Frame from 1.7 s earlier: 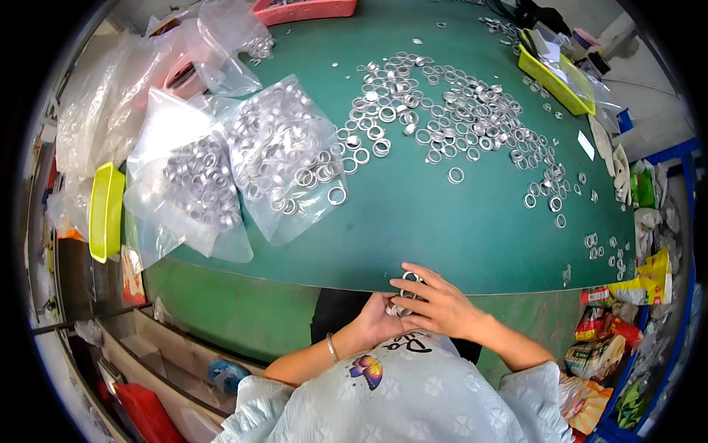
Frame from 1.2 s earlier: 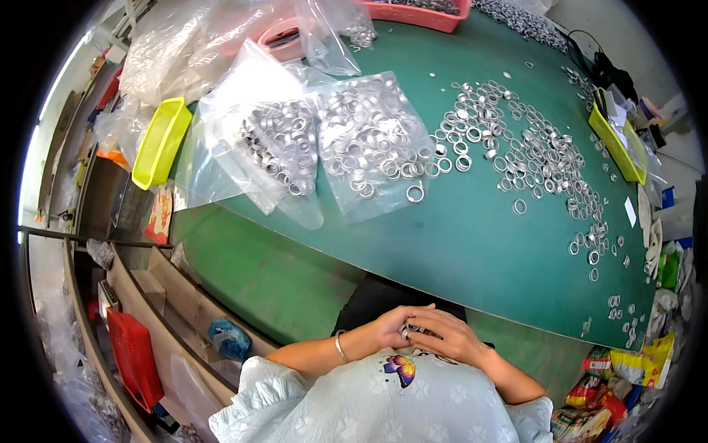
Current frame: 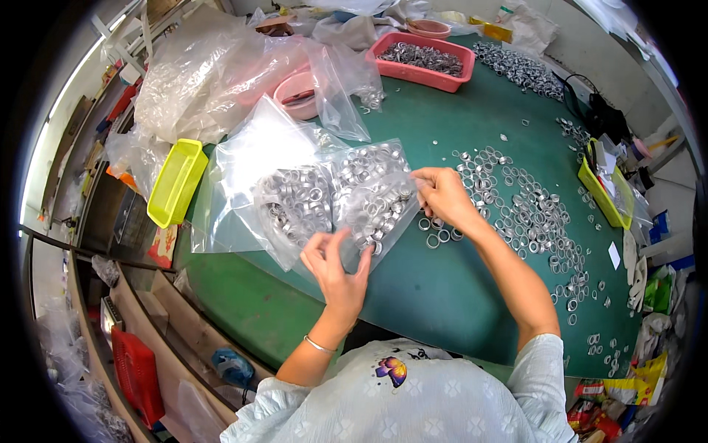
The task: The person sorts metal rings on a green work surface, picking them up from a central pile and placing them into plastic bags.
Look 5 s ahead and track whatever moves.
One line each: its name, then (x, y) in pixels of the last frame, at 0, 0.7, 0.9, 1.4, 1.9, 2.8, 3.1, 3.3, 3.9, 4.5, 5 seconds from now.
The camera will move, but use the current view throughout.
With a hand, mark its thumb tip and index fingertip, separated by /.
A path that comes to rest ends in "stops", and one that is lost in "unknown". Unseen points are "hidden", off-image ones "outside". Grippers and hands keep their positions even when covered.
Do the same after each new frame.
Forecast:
small clear plastic bag of metal rings: (374, 210) (378, 128) (388, 153) (406, 157) stops
left hand: (357, 243)/(347, 223) (328, 117)/(330, 107) (342, 155)/(343, 136) (365, 180)/(352, 145) (413, 245)/(419, 225) (389, 133)/(379, 128) (380, 133)/(376, 130) (414, 179)/(416, 174) (466, 303)/(473, 294) (469, 308)/(475, 296) (466, 303)/(473, 287)
right hand: (423, 187)/(409, 178) (422, 85)/(410, 79) (433, 121)/(424, 114) (429, 150)/(427, 136) (464, 193)/(464, 183) (465, 200)/(470, 182) (461, 213)/(467, 192) (467, 250)/(471, 229) (531, 254)/(532, 244) (527, 244)/(532, 236) (528, 259)/(536, 245)

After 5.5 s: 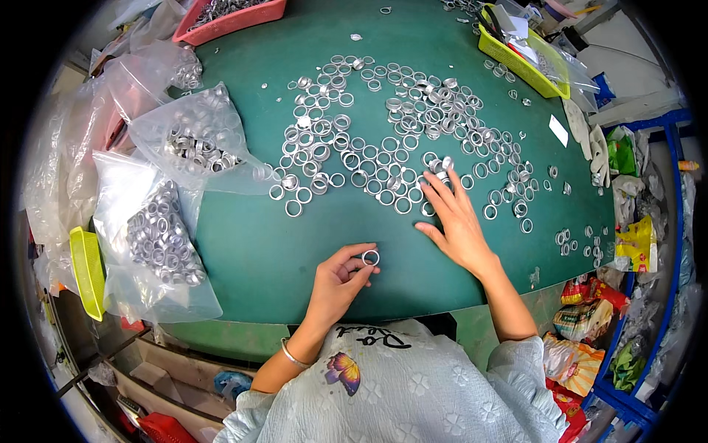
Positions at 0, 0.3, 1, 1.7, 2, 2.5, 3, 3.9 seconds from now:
silver metal ring: (371, 258) (372, 264) (380, 252) (367, 248) (360, 229) (356, 232) (363, 246) (341, 232)
silver metal ring: hidden (435, 196) (402, 252) (385, 248) (376, 227) (371, 223) (371, 223) hidden
left hand: (372, 269)/(373, 245) (374, 275)/(374, 253) (386, 265)/(382, 237) (379, 253)/(373, 237) (371, 234)/(368, 219) (362, 242)/(359, 222) (371, 255)/(371, 234) (345, 244)/(343, 219)
right hand: (420, 225)/(425, 190) (420, 205)/(425, 182) (404, 261)/(401, 241) (409, 248)/(408, 231) (434, 173)/(443, 158) (433, 189)/(439, 174) (412, 167)/(416, 161) (384, 236)/(393, 189)

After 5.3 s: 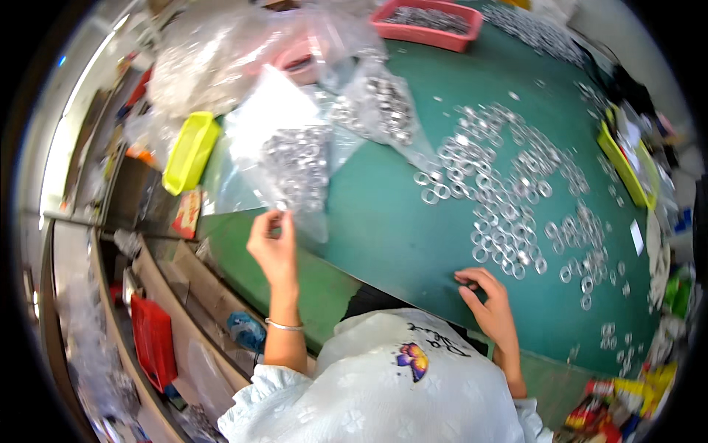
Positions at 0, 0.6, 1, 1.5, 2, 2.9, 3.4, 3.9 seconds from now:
wide silver metal ring: hidden hidden hidden (472, 239) (482, 250) (280, 201) hidden hidden
left hand: (286, 214)/(280, 213) (442, 240)/(452, 214) (476, 236)/(486, 217) (464, 255)/(475, 235) (472, 241)/(487, 249) (284, 199)/(285, 195) (455, 263)/(463, 223) (464, 306)/(480, 283)
right hand: (461, 292)/(460, 278) (495, 277)/(517, 243) (499, 267)/(510, 250) (502, 233)/(509, 223) (498, 271)/(506, 256) (508, 274)/(514, 261) (500, 279)/(520, 251) (485, 293)/(506, 261)

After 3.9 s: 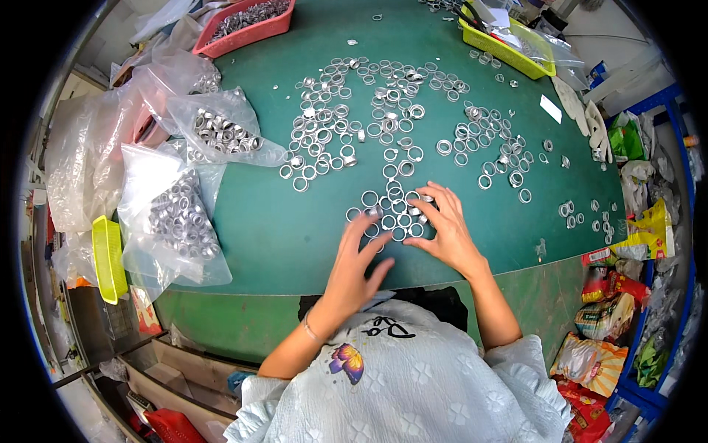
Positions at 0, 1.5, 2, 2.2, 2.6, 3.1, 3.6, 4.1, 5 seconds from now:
handful of metal rings: hidden (357, 322) (244, 143) hidden hidden hidden hidden hidden hidden
handful of metal rings: hidden (374, 225) (377, 223) (377, 223) (377, 223) (376, 241) (378, 298) (374, 302) (358, 309)
left hand: (391, 268)/(393, 239) (366, 304)/(380, 308) (222, 126)/(233, 119) (210, 115)/(217, 110) (263, 159)/(268, 135) (370, 274)/(401, 280) (371, 278)/(397, 283) (370, 287)/(387, 287) (353, 286)/(366, 286)
right hand: (410, 243)/(412, 203) (374, 265)/(367, 216) (375, 263)/(369, 219) (375, 263)/(370, 218) (375, 265)/(376, 205) (384, 272)/(378, 255) (358, 272)/(349, 249) (372, 318)/(365, 305) (393, 270)/(389, 265)

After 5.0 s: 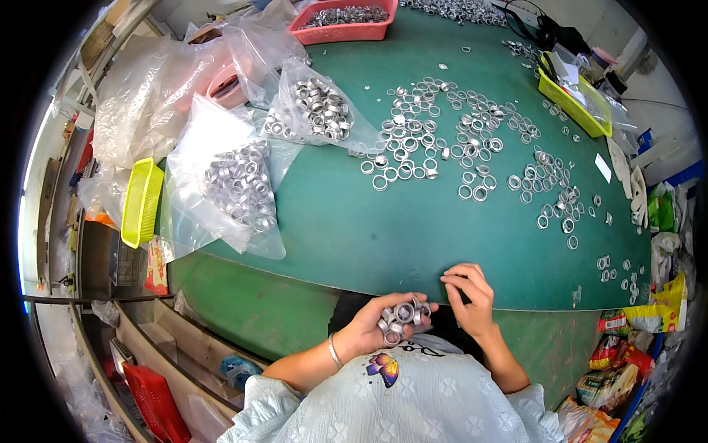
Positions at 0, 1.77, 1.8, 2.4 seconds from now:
left hand: (407, 293)/(418, 296) (413, 182)/(412, 157) (415, 177)/(409, 151) (437, 219)/(442, 196)
right hand: (448, 286)/(447, 280) (479, 226)/(486, 193) (477, 213)/(485, 178) (449, 233)/(453, 191)

